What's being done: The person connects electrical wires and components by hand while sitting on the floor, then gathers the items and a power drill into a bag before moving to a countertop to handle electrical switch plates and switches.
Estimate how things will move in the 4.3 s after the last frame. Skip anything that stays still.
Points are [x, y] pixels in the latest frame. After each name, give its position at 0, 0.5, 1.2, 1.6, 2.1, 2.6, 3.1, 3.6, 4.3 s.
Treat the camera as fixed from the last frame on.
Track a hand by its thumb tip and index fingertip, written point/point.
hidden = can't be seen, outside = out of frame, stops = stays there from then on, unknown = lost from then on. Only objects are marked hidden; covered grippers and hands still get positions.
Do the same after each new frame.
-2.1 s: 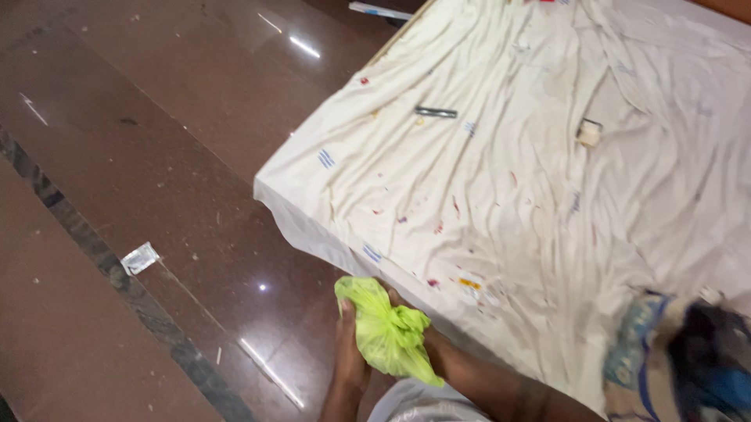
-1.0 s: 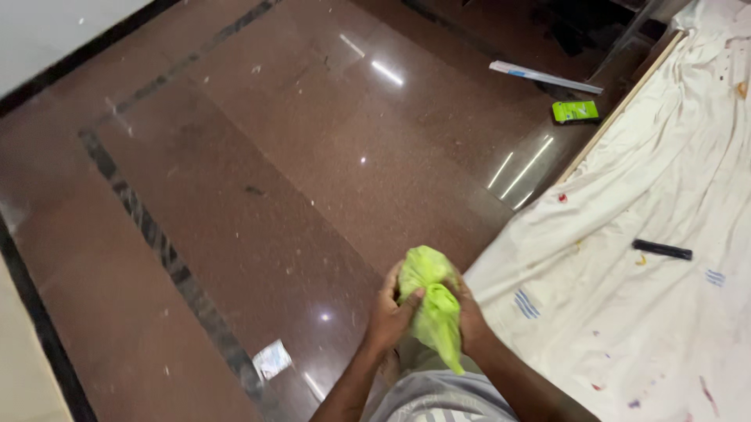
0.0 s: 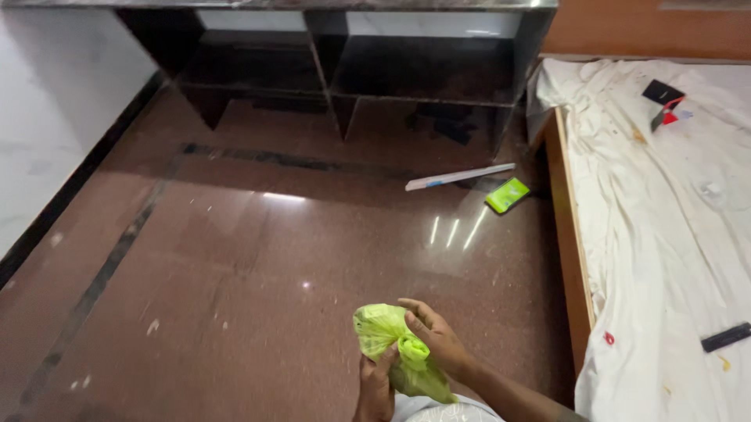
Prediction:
knotted lime-green plastic bag: [399, 348] [393, 163] [397, 42] outside outside outside stops
left hand: [391, 347]/[392, 330] [389, 148]/[397, 153] [354, 1]/[369, 18] outside outside outside outside outside outside
right hand: [408, 316]/[398, 306] [399, 143]/[406, 140] [398, 19]/[389, 28] outside outside outside outside outside outside

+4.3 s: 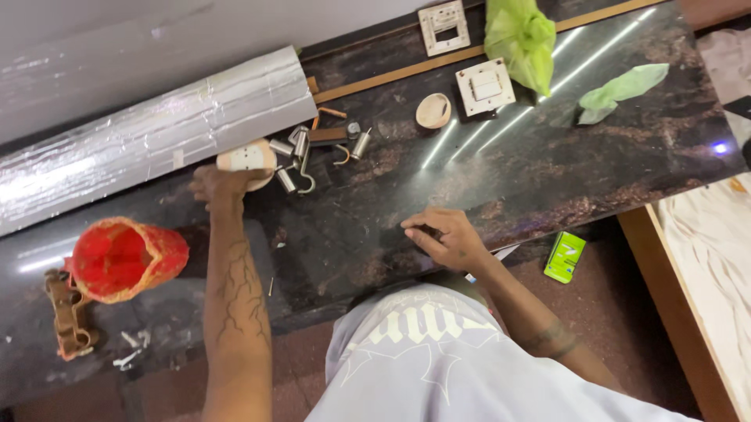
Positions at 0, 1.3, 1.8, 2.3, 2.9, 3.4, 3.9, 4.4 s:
round cream ceiling rose plate: [248, 162] [387, 178] [436, 102] [379, 63] [373, 69] stops
small cream dome cap: [433, 111] [433, 111] [394, 120] [369, 75] stops
white square switch: [485, 87] [485, 87] [485, 87] [485, 87] [488, 82] [399, 44] [386, 50] [386, 50]
white open switch plate frame: [444, 28] [444, 28] [444, 28] [444, 28] [444, 28] [444, 28] [435, 25] [422, 40]
left hand: [261, 171]/[194, 174] [378, 182]/[369, 165] [398, 133]/[384, 93] [389, 76]/[359, 37] [391, 112]/[364, 84] [396, 187]/[387, 177] [399, 177]/[392, 167] [377, 197]/[370, 189]
right hand: [411, 230]/[408, 221] [412, 168]/[410, 172] [460, 107]/[456, 108] [396, 80]/[394, 81] [489, 91]/[486, 99] [425, 37]/[420, 41] [426, 53]/[451, 1] [423, 100]/[431, 87]

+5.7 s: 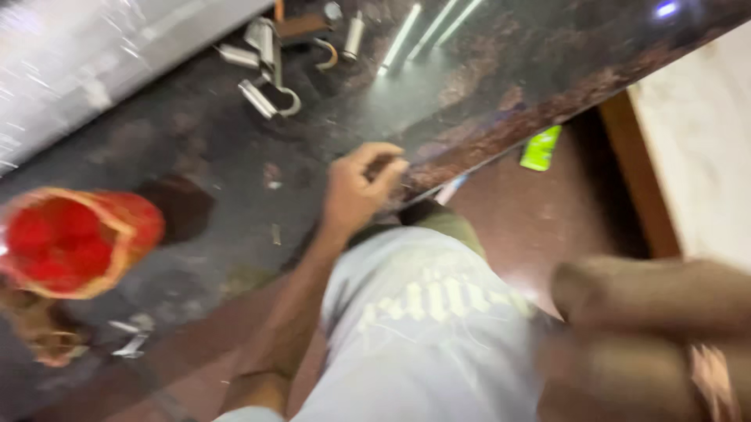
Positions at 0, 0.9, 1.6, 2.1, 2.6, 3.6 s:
left hand: [400, 165]/[395, 152] [578, 337]/[577, 317] [648, 406]/[636, 406] [609, 285]/[602, 281] [623, 277]/[610, 272] outside
right hand: [436, 406]/[449, 369] [576, 316]/[570, 317] [631, 385]/[630, 378] [618, 393]/[601, 396] [646, 410]/[633, 405] outside

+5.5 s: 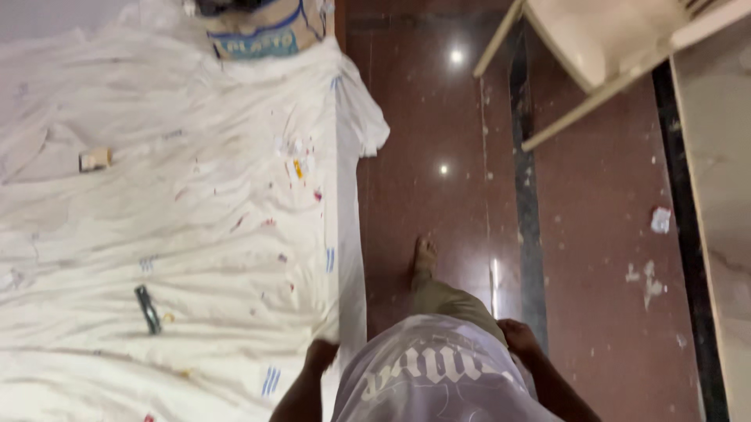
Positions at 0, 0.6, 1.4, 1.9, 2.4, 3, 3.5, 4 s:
small white square piece: hidden [328, 7] [328, 7] [324, 17] [361, 34] [361, 34] [361, 34] hidden
left hand: [349, 332]/[341, 349] [373, 157]/[372, 163] outside outside [335, 4]/[329, 7] outside/[337, 2] outside outside
right hand: [493, 314]/[487, 318] [479, 131]/[480, 137] outside outside outside outside outside outside

